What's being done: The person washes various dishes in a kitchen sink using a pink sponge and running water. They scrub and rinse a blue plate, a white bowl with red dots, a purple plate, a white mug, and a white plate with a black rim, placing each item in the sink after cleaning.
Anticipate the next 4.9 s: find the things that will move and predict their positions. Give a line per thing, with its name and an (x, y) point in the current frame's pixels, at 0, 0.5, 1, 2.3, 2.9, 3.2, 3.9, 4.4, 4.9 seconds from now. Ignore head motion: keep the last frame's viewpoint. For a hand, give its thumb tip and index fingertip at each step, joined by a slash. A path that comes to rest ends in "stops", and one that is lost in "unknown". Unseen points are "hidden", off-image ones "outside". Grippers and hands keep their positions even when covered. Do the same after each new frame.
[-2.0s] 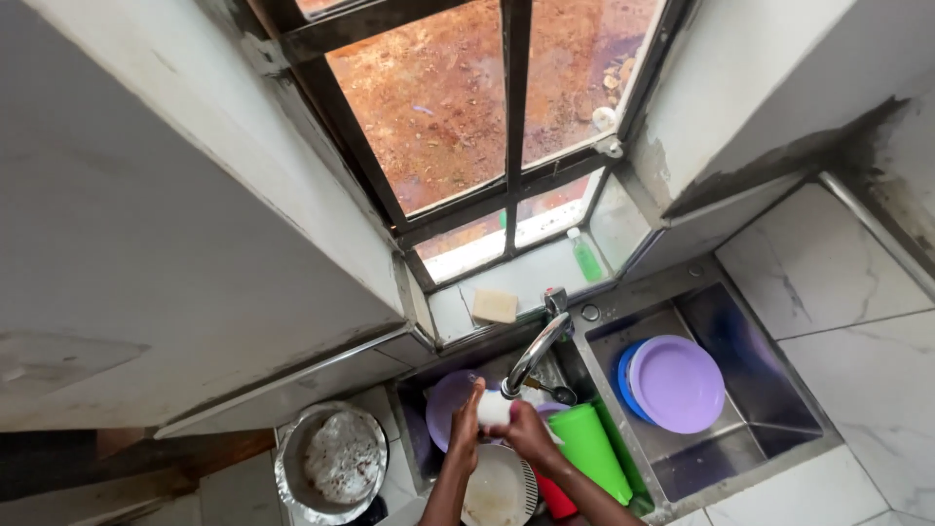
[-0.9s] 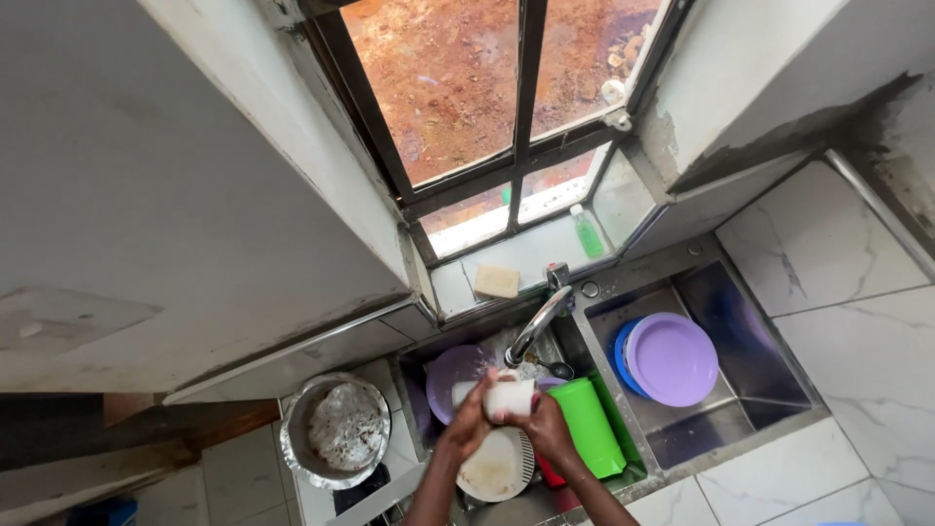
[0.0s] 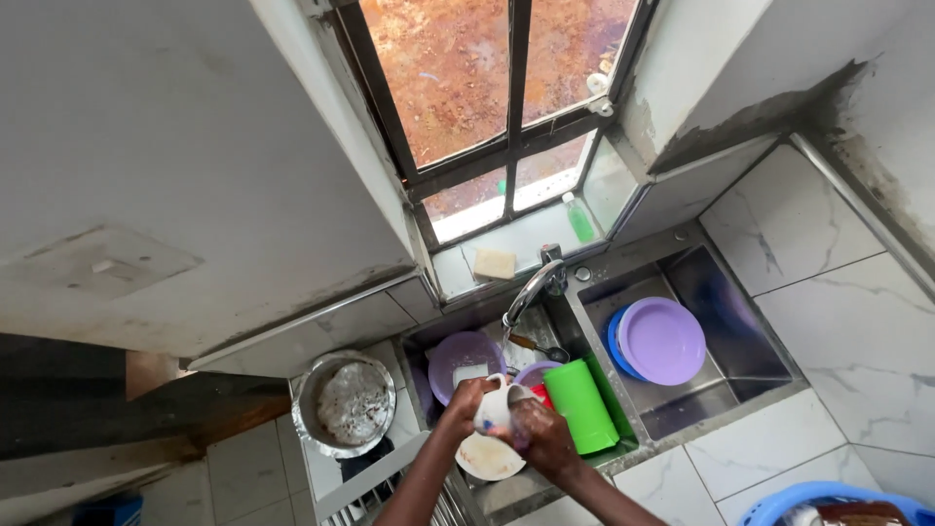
white mug with blue mark: (501, 411) (511, 420) (526, 402) (535, 387) (526, 394) (508, 386) (504, 378) (509, 382) (574, 377)
pink sponge: (520, 424) (539, 391) (566, 351) (558, 380) (553, 376) (547, 403) (509, 404) (525, 399) (587, 407)
left hand: (509, 384)/(509, 385) (518, 410)/(529, 402) (510, 417)/(517, 399) (528, 382)/(531, 374) (502, 375)/(506, 374) (489, 357)/(505, 357) (492, 354)/(499, 355) (494, 353)/(498, 354) (563, 347)/(568, 350)
right hand: (488, 431)/(510, 419) (515, 423)/(506, 407) (564, 348)/(558, 347) (553, 378)/(539, 375) (529, 390)/(541, 359) (534, 412)/(547, 384) (516, 428)/(501, 400) (535, 406)/(521, 395) (588, 386)/(588, 391)

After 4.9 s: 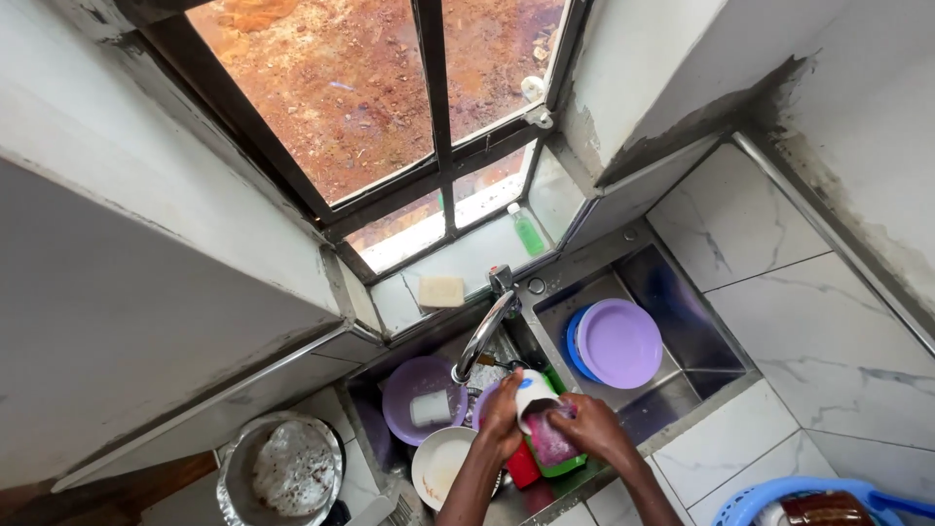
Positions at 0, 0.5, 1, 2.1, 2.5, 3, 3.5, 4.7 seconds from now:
white mug with blue mark: (535, 399) (566, 321) (555, 328) stops
pink sponge: (551, 434) (573, 342) (563, 351) (496, 508) (506, 505) (497, 521) (471, 446) (447, 411)
left hand: (520, 372)/(525, 372) (452, 418)/(445, 408) (453, 398)/(458, 384) (494, 493)/(497, 501) (490, 486)/(493, 493) (479, 492)/(482, 497) (446, 441)/(441, 432) (412, 389)/(426, 381)
right hand: (549, 412)/(550, 415) (570, 328)/(570, 341) (558, 335)/(571, 344) (466, 415)/(472, 414) (466, 405)/(474, 405) (458, 399)/(457, 401) (465, 438)/(466, 434) (450, 416)/(452, 399)

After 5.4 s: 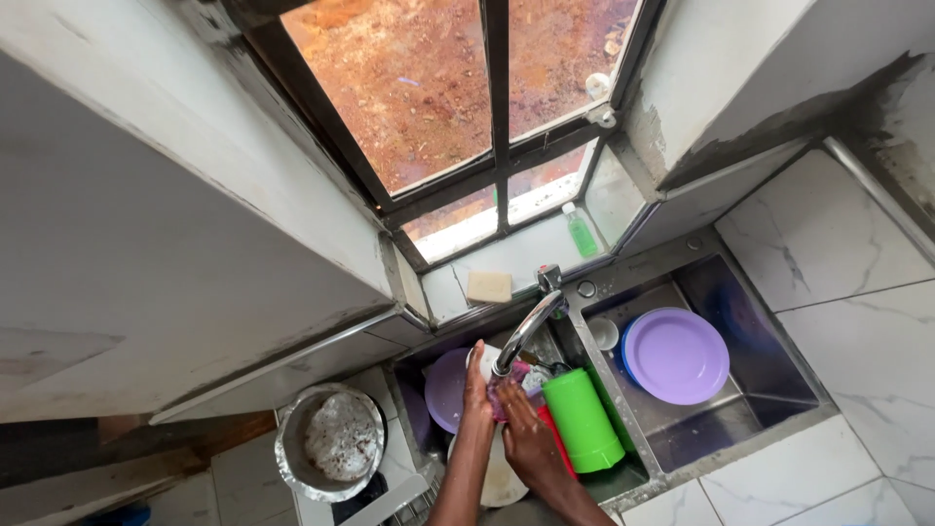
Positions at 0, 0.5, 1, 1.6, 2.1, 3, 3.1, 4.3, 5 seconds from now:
white mug with blue mark: (488, 364) (472, 370) (491, 388) (496, 404) (499, 419) (491, 417) (496, 419) (528, 423) (520, 407)
left hand: (481, 344)/(483, 338) (469, 351)/(476, 349) (485, 372)/(488, 362) (492, 397)/(491, 392) (502, 398)/(505, 403) (494, 401)/(492, 405) (497, 402)/(493, 409) (510, 414)/(524, 406) (524, 439)/(524, 448)
right hand: (511, 423)/(497, 385) (481, 402)/(473, 386) (478, 411)/(476, 397) (477, 432)/(481, 412) (496, 452)/(495, 428) (504, 462)/(496, 456) (502, 458)/(490, 437) (527, 387)/(528, 396) (506, 417)/(508, 397)

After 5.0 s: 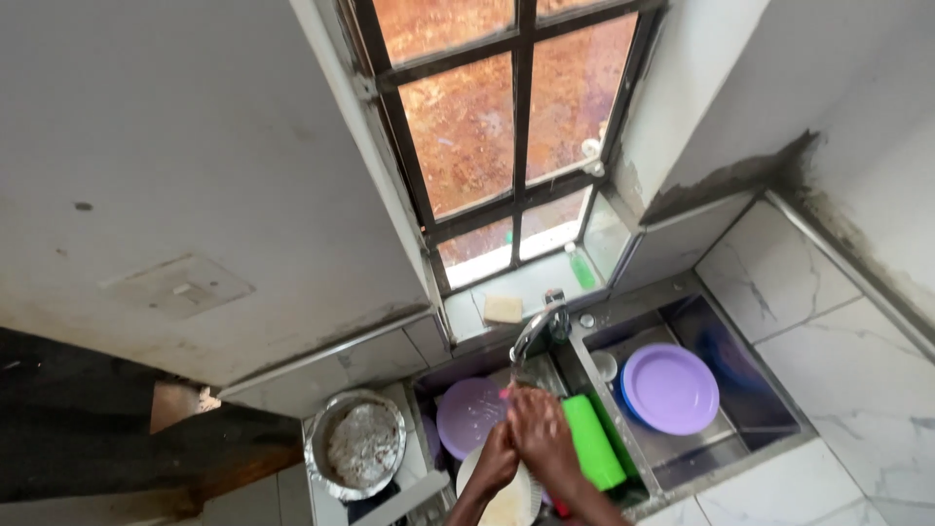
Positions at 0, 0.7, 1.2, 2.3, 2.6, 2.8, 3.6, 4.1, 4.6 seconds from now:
white mug with blue mark: (524, 426) (518, 414) hidden (648, 445) (640, 435) (634, 438) hidden hidden (644, 443)
pink sponge: (510, 394) (533, 425) hidden hidden hidden hidden (550, 474) (533, 493) (544, 457)
left hand: (527, 440)/(526, 446) (528, 449)/(522, 423) (527, 438)/(529, 434) (506, 400)/(505, 394) (474, 398)/(474, 391) (488, 409)/(487, 402) (534, 443)/(540, 439) (514, 464)/(519, 459) (534, 451)/(538, 443)
right hand: (512, 412)/(513, 397) (514, 426)/(525, 399) (502, 411)/(507, 405) (649, 438)/(660, 436) (640, 444)/(643, 443) (647, 444)/(646, 442) (532, 304)/(538, 299) (556, 289)/(534, 290) (557, 435)/(548, 432)

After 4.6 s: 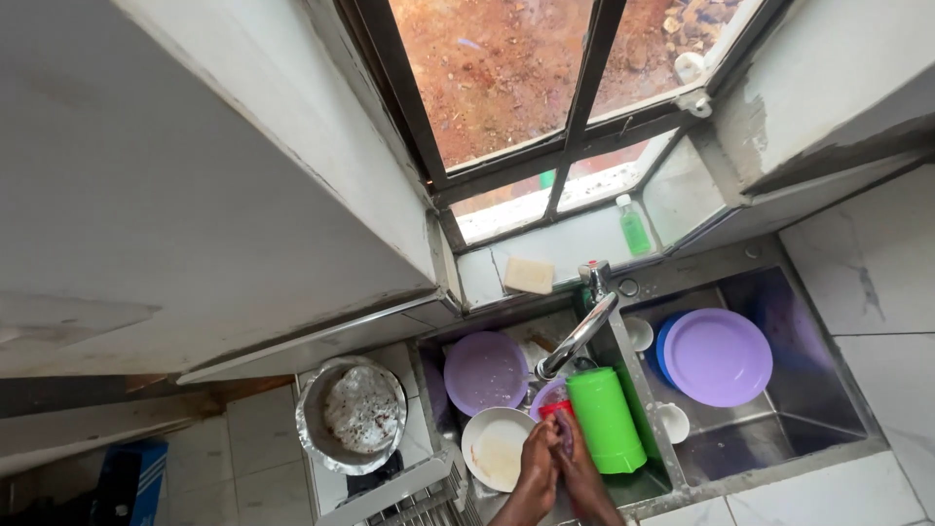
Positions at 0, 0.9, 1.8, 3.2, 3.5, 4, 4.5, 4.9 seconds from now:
pink sponge: (560, 434) (599, 444) (637, 439) (499, 467) (505, 459) (502, 491) (547, 492) (571, 501)
white plate with black-striped rim: (498, 449) (522, 407) (539, 368) (514, 428) (506, 417) (521, 452) (563, 478) (587, 496)
left hand: (549, 424)/(553, 413) (500, 399)/(512, 385) (510, 375)/(501, 363) (468, 408)/(465, 397) (476, 416)/(483, 419) (472, 441)/(500, 452) (532, 472)/(530, 457) (551, 490)/(546, 495)
right hand: (577, 416)/(567, 409) (592, 439)/(593, 422) (633, 448)/(636, 416) (519, 482)/(498, 447) (518, 478)/(500, 451) (504, 507)/(494, 476) (640, 365)/(619, 359) (596, 279)/(570, 259)

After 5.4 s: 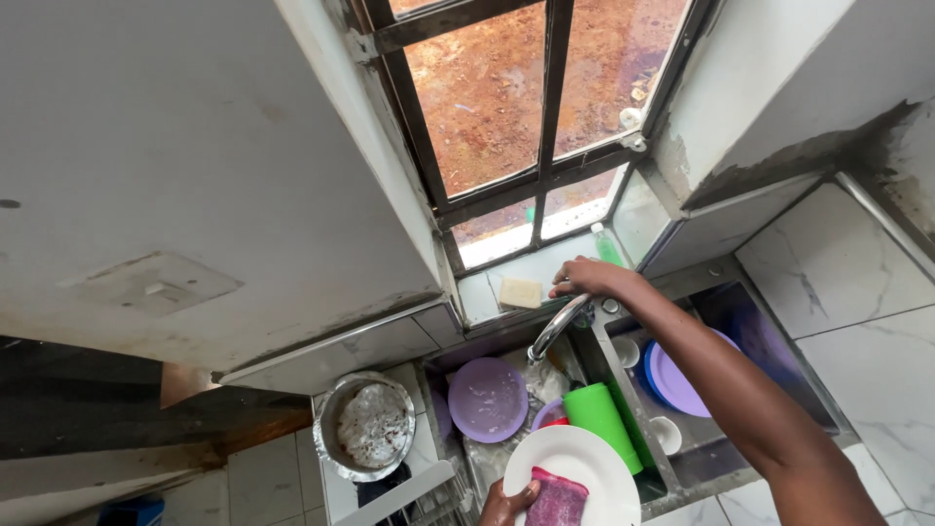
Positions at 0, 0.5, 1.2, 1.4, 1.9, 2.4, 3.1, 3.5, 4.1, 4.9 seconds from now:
pink sponge: (555, 500) (533, 438) (503, 453) (530, 455) (514, 489) (529, 486) (533, 456) (517, 449) (508, 425) (573, 454)
white plate with black-striped rim: (570, 487) (541, 417) (515, 427) (510, 438) (528, 450) (506, 456) (491, 447) (502, 455) (530, 495) (531, 459)
left hand: (538, 481)/(543, 470) (514, 419)/(511, 411) (478, 419)/(478, 418) (474, 422)/(475, 417) (485, 436)/(497, 440) (466, 429)/(476, 434) (452, 440)/(451, 433) (464, 438)/(469, 440) (490, 481)/(502, 457) (506, 453)/(498, 448)
right hand: (548, 296)/(556, 284) (564, 425)/(556, 408) (503, 475)/(497, 443) (542, 491)/(520, 448) (528, 504)/(510, 466) (523, 497)/(506, 480) (522, 469)/(519, 443) (507, 473)/(506, 463) (514, 437)/(507, 443) (556, 444)/(561, 423)

